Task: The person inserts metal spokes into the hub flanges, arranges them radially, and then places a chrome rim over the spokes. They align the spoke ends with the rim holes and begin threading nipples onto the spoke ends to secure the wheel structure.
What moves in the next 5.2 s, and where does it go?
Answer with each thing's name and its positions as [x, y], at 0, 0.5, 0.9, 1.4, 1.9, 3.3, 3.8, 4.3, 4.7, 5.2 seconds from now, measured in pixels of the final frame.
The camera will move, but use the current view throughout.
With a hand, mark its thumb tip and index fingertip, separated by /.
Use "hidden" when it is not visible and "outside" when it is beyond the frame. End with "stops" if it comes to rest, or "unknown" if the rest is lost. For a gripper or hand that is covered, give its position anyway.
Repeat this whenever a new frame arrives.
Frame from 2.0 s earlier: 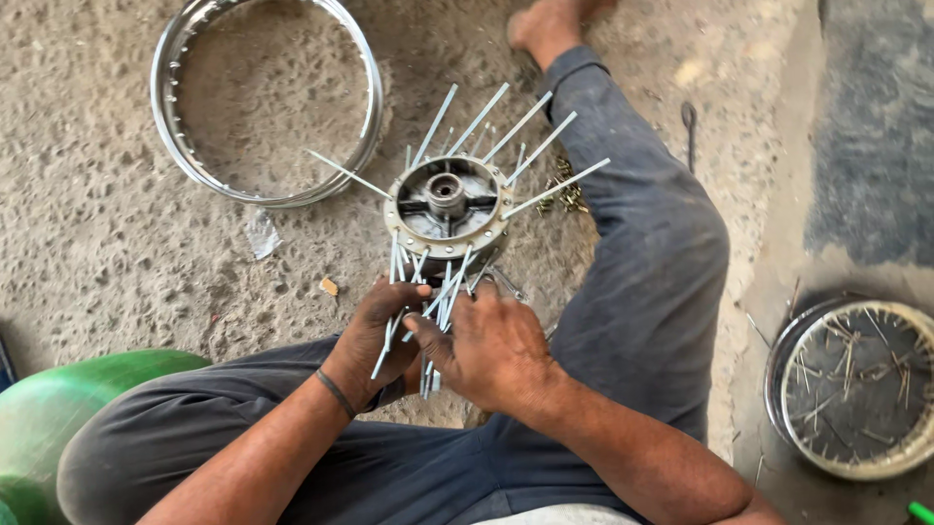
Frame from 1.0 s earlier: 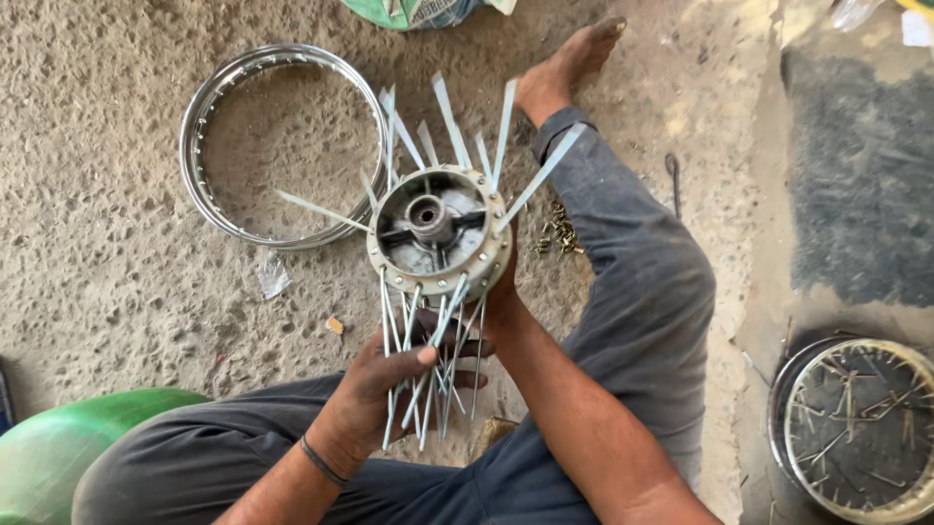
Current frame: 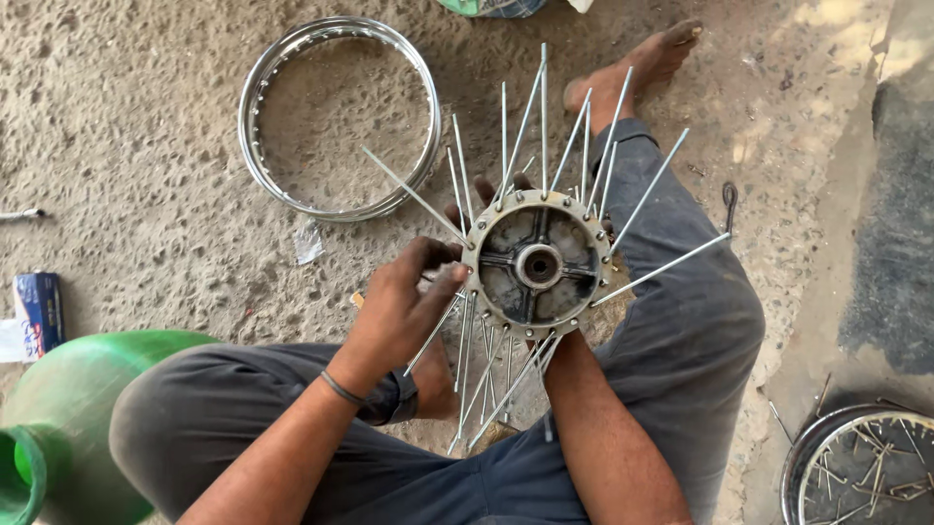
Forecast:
metal wheel hub with spokes: [537, 262] [522, 256] [498, 271] [538, 251] [593, 235] [588, 222] [573, 250] [520, 272] [550, 253] [626, 263]
left hand: [455, 267]/[450, 253] [414, 188]/[418, 192] [437, 181]/[426, 165] [453, 221]/[443, 206] [488, 340]/[484, 336] [518, 349]/[533, 307] [499, 359]/[504, 298] [436, 243]/[480, 235] [498, 304]/[511, 271] [517, 288]/[574, 319]
right hand: [545, 191]/[476, 207] [525, 170]/[465, 194] [513, 179]/[457, 205] [544, 200]/[484, 215] [601, 210]/[536, 214] [591, 201]/[534, 207] [605, 213]/[552, 217] [559, 221]/[512, 230] [579, 213]/[529, 219] [639, 221]/[580, 222]

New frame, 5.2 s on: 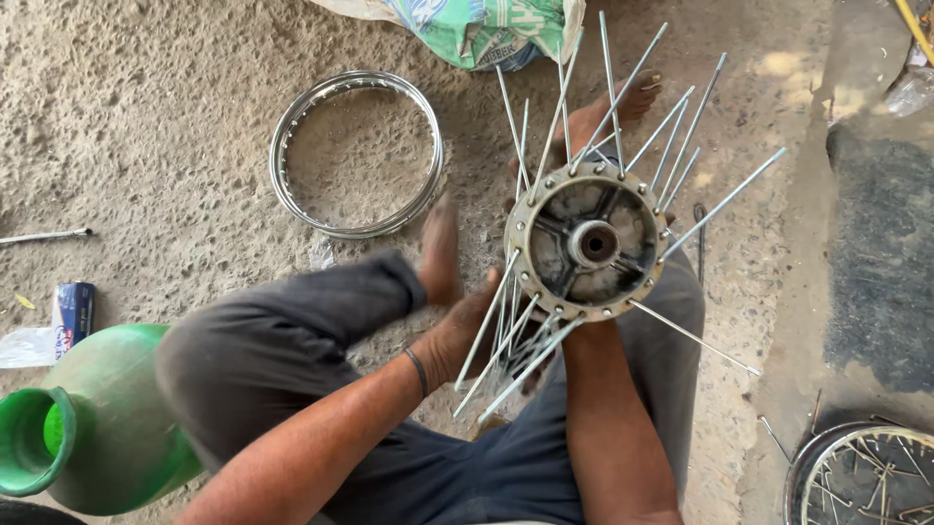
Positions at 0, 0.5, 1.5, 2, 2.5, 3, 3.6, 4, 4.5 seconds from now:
metal wheel hub with spokes: [590, 242] [592, 241] [450, 223] [451, 222] [452, 225] [452, 228] [427, 234] [431, 230] [430, 225]
left hand: [497, 263]/[549, 294] [496, 311]/[526, 275] [425, 267]/[435, 255] [398, 202]/[424, 210] [408, 166]/[429, 165] [430, 176]/[434, 174] [408, 193]/[420, 187] [412, 188]/[423, 181] [415, 185]/[425, 176]
right hand: [598, 207]/[551, 212] [606, 211]/[564, 216] [484, 163]/[466, 177] [472, 178]/[464, 186] [473, 186]/[463, 194] [481, 181]/[467, 186] [482, 178]/[459, 198] [479, 177]/[462, 192] [494, 172]/[463, 179]

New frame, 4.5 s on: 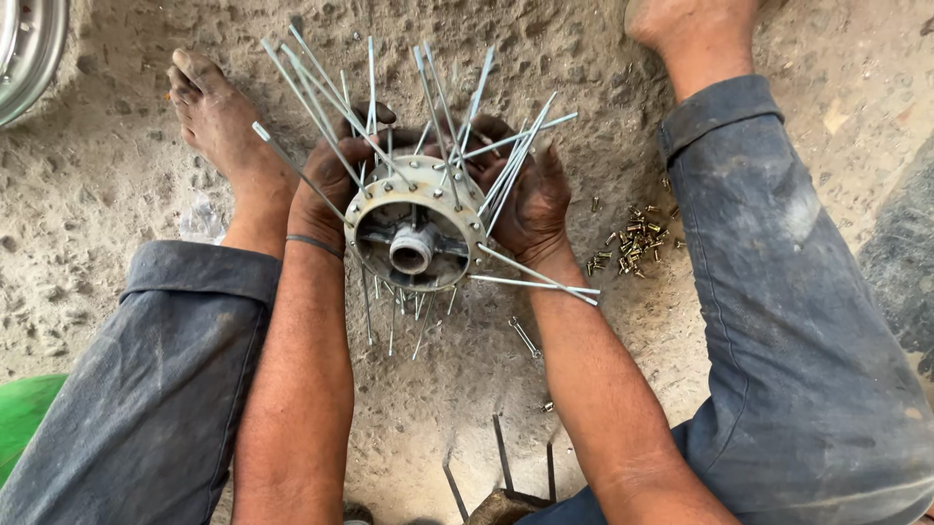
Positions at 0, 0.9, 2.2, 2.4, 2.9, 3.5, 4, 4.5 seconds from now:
metal wheel hub with spokes: [414, 226] [433, 190] [434, 203] [436, 203] [444, 213] [440, 209] [443, 218] [445, 222]
left hand: [377, 135]/[392, 100] [350, 73]/[330, 50] [378, 120]/[366, 140] [378, 116]/[365, 145] [399, 120]/[380, 138] [423, 225]/[414, 252] [430, 236]/[427, 259] [425, 251]/[436, 257]
right hand: [551, 144]/[475, 126] [536, 98]/[508, 107] [650, 208]/[600, 191] [562, 193]/[526, 182] [541, 238]/[563, 220] [450, 255]/[451, 226] [510, 161]/[505, 155] [552, 192]/[534, 203]

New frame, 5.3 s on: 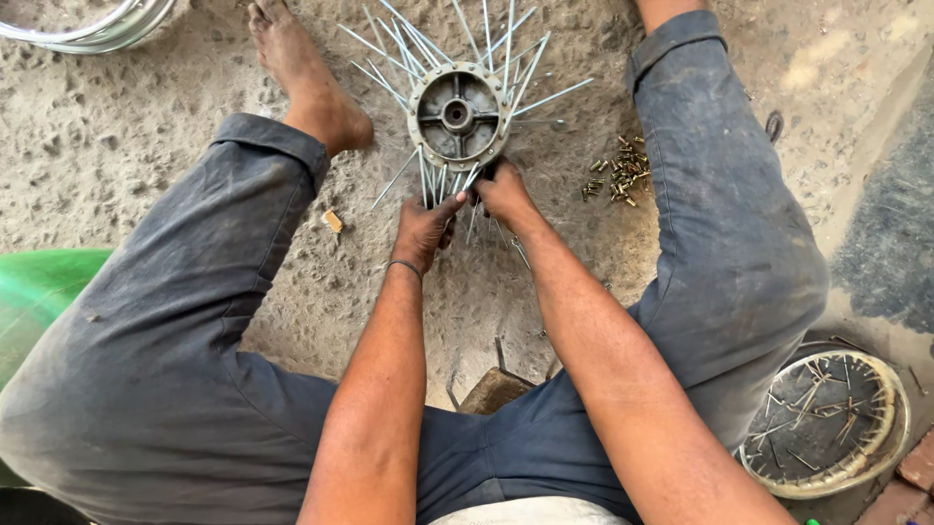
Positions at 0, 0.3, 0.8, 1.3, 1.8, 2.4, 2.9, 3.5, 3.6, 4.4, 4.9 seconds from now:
left hand: [475, 182]/[459, 196] [468, 184]/[451, 188] [454, 206]/[462, 194] [454, 236]/[450, 227] [411, 153]/[397, 129] [383, 156]/[388, 136] [444, 144]/[443, 161] [444, 143]/[458, 184] [446, 145]/[456, 185] [416, 148]/[452, 190] [417, 151]/[442, 188]
right hand: [459, 166]/[463, 152] [464, 181]/[476, 158] [464, 154]/[496, 142] [397, 185]/[421, 176] [396, 192]/[400, 183] [406, 193]/[407, 199] [418, 245]/[422, 238] [470, 198]/[491, 172] [459, 202]/[481, 178] [472, 194]/[495, 172] [462, 161]/[455, 166]

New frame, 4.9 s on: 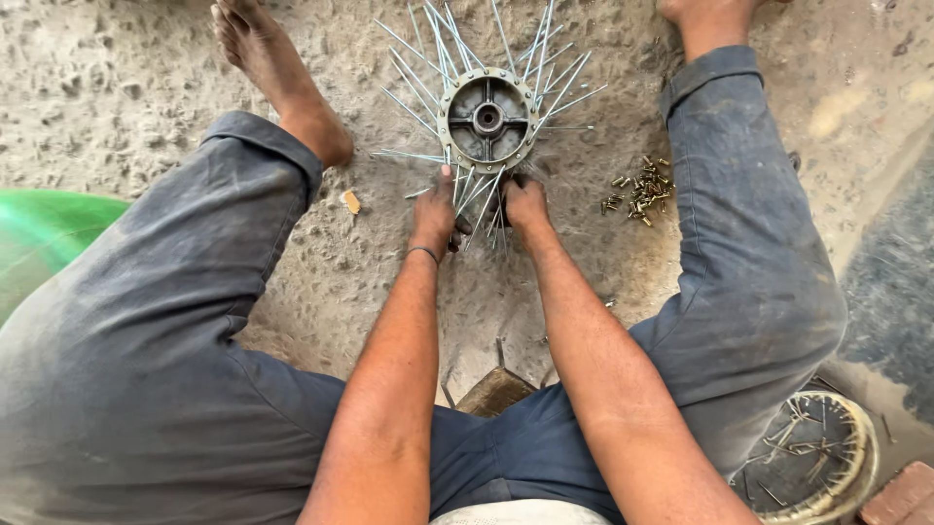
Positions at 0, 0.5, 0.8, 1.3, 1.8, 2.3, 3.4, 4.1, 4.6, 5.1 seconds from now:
left hand: [454, 141]/[469, 183] [496, 176]/[469, 203] [495, 177]/[469, 205] [492, 183]/[472, 210] [481, 181]/[468, 191] [477, 151]/[458, 150] [470, 145]/[489, 181] [458, 154]/[466, 164] [454, 160]/[421, 141] [474, 160]/[440, 149]
right hand: [494, 158]/[485, 163] [498, 200]/[508, 190] [555, 166]/[559, 146] [547, 163]/[579, 123] [475, 189]/[479, 182] [509, 165]/[518, 154] [485, 186]/[486, 178] [473, 183]/[474, 182] [475, 187]/[481, 184] [497, 185]/[526, 150]

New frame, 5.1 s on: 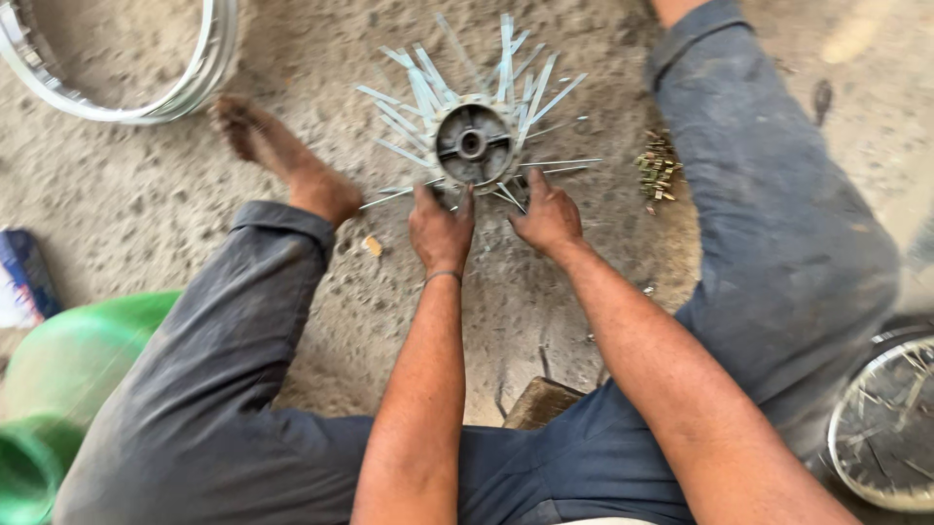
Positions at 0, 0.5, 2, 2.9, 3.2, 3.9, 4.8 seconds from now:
metal wheel hub with spokes: [473, 144] [475, 145] [481, 171] stops
chrome wheel rim: [117, 29] [117, 29] [150, 57] [532, 370] [499, 349] [487, 343] [516, 319]
left hand: [470, 185]/[437, 183] [488, 206]/[489, 208] [246, 84]/[224, 60] [360, 324]/[316, 253] [390, 349]/[379, 286] [363, 365]/[354, 310] [380, 313]/[371, 269]
right hand: [497, 204]/[519, 162] [469, 226]/[482, 223] [643, 178]/[652, 149] [745, 290]/[739, 252] [614, 314]/[647, 284] [654, 321]/[645, 273] [662, 247]/[696, 241]

